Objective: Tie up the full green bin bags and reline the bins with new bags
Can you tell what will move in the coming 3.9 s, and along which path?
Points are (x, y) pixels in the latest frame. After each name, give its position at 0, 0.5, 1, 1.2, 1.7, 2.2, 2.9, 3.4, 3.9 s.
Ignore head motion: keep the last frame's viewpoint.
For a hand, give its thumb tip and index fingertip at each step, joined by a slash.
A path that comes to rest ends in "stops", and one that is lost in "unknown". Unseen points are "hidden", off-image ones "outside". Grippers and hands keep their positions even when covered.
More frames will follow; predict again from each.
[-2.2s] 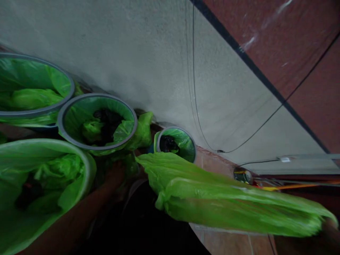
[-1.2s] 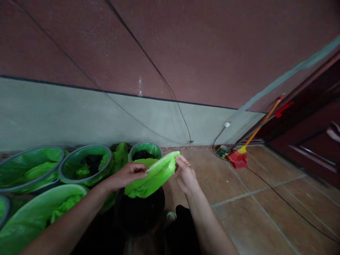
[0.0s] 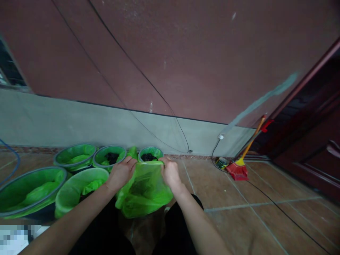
green plastic bin bag: (144, 190) (180, 187) (191, 171) (178, 158) (180, 167) (169, 172) (174, 177) (177, 166) (186, 163)
left hand: (136, 165)/(137, 165) (151, 172)/(152, 158) (143, 163)/(146, 155) (143, 162)/(145, 155) (138, 162)/(140, 159) (150, 160)/(152, 162) (154, 178)/(157, 172) (149, 165)/(148, 165) (148, 165)/(152, 161)
right hand: (163, 166)/(156, 161) (160, 168)/(154, 160) (174, 169)/(165, 160) (195, 171)/(185, 158) (223, 180)/(214, 168) (180, 182)/(189, 170) (197, 164)/(194, 163) (230, 169)/(224, 163) (227, 195)/(224, 193)

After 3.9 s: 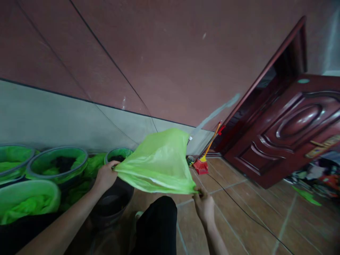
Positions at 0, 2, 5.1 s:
green plastic bin bag: (159, 164) (168, 217) (112, 197)
left hand: (116, 170)/(121, 165) (136, 200)/(142, 204) (107, 197)/(106, 198)
right hand: (194, 191)/(192, 189) outside (114, 198)/(116, 200)

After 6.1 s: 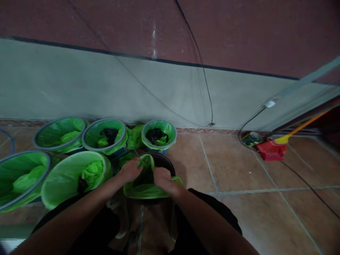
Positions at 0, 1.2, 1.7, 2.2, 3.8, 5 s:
green plastic bin bag: (147, 181) (150, 180) (152, 179) (152, 180) (158, 174) (153, 183)
left hand: (141, 167)/(141, 161) (142, 158)/(145, 159) (141, 161)/(142, 164) (143, 157)/(145, 160) (132, 160)/(135, 162) (141, 160)/(144, 162)

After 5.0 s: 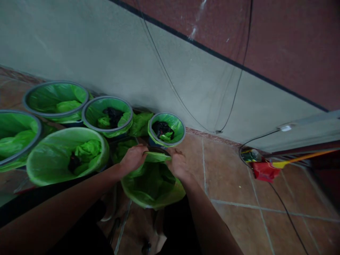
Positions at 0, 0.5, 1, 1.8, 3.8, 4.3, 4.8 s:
green plastic bin bag: (154, 181) (155, 184) (157, 185) (160, 182) (149, 178) (150, 178) (149, 174)
left hand: (146, 153)/(148, 155) (152, 158)/(153, 159) (154, 161)/(159, 159) (146, 158)/(149, 158) unknown
right hand: (168, 161)/(167, 151) (167, 155)/(165, 157) (160, 161)/(154, 155) (163, 156)/(160, 155) (170, 166)/(171, 159) (169, 161)/(164, 158) (172, 161)/(172, 164)

